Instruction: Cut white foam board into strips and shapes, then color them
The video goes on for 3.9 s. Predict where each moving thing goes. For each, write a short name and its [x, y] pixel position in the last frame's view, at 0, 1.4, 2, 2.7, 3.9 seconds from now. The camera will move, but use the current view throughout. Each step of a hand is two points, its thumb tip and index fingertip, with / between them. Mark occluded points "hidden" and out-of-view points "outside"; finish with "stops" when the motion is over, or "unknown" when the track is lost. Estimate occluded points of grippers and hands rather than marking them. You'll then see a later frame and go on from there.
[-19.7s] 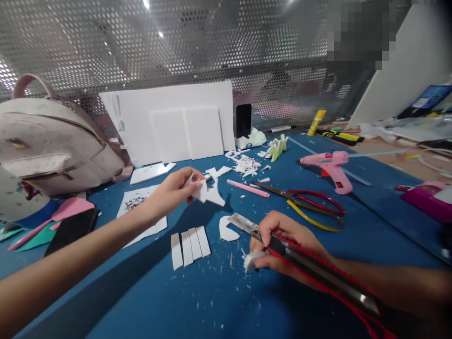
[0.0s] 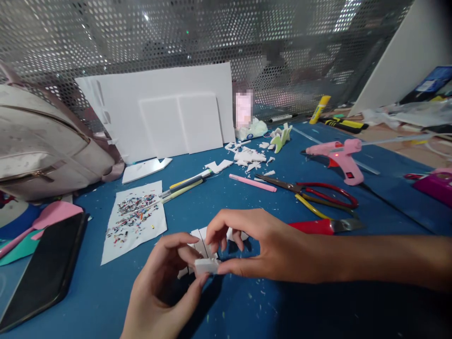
white foam board wedge: [206, 267] [216, 277] [219, 278] [222, 282] [227, 289]
left hand: [206, 266]/[197, 242] [210, 273]/[208, 259] [211, 276]/[208, 261] [214, 279]/[207, 261] [225, 284]/[213, 275]
right hand: [219, 279]/[209, 249] [218, 273]/[215, 247] [213, 273]/[216, 242] [213, 275]/[224, 243] [214, 284]/[219, 253]

